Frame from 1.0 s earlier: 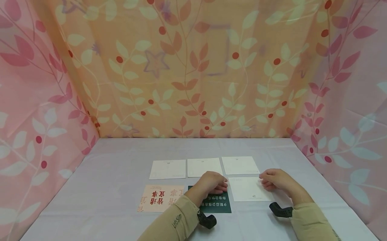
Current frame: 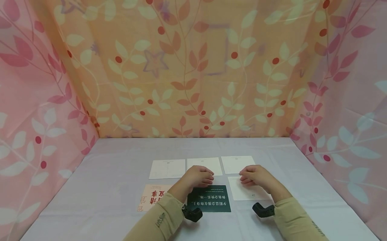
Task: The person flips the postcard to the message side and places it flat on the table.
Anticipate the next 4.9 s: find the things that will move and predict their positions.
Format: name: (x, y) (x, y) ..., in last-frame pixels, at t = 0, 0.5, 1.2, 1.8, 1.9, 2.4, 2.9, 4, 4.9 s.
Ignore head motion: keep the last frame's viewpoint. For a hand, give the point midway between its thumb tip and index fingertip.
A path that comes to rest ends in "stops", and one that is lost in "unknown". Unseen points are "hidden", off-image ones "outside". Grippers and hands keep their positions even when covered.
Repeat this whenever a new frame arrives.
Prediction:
left hand: (213, 176) (202, 176) (190, 180) (185, 182) (185, 182) (183, 182) (182, 181) (189, 187) (188, 186)
right hand: (240, 175) (233, 177) (229, 183) (228, 186) stops

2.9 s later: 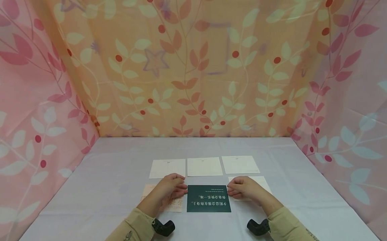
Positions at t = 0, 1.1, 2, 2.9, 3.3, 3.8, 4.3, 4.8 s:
dark green postcard with white back: (209, 198) (209, 197) (209, 194) (210, 186) (208, 183) (208, 181) (209, 179) (209, 178)
left hand: (182, 180) (189, 187) (188, 186) (189, 182) stops

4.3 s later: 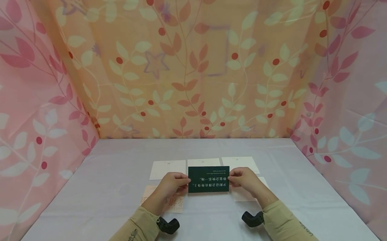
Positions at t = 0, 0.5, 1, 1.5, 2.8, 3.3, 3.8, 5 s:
dark green postcard with white back: (209, 179) (209, 178) (210, 177) (210, 178) (210, 184) (210, 185) (209, 187) (209, 188)
right hand: (228, 179) (228, 179) (228, 179) (229, 180) (227, 183) (229, 183) (228, 187) (225, 187)

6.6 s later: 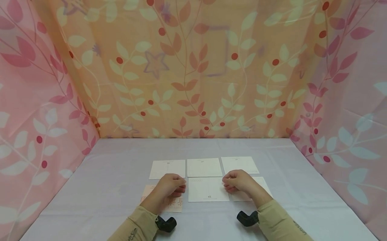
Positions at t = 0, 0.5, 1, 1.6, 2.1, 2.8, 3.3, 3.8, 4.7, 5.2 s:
left hand: (184, 184) (178, 183) (166, 184) (149, 188) (140, 191) (137, 190) (138, 190) (141, 190) stops
right hand: (222, 182) (211, 180) (200, 184) (190, 191) (184, 196) (181, 198) (181, 198) (181, 198) (182, 197) (183, 195)

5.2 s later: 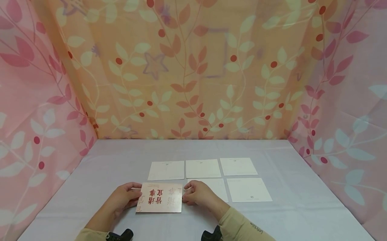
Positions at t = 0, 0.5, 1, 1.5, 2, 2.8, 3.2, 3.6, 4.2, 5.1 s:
pink postcard with red characters and white back: (160, 197) (163, 196) (164, 194) (164, 191) (164, 189) (164, 187) (164, 187) (163, 189) stops

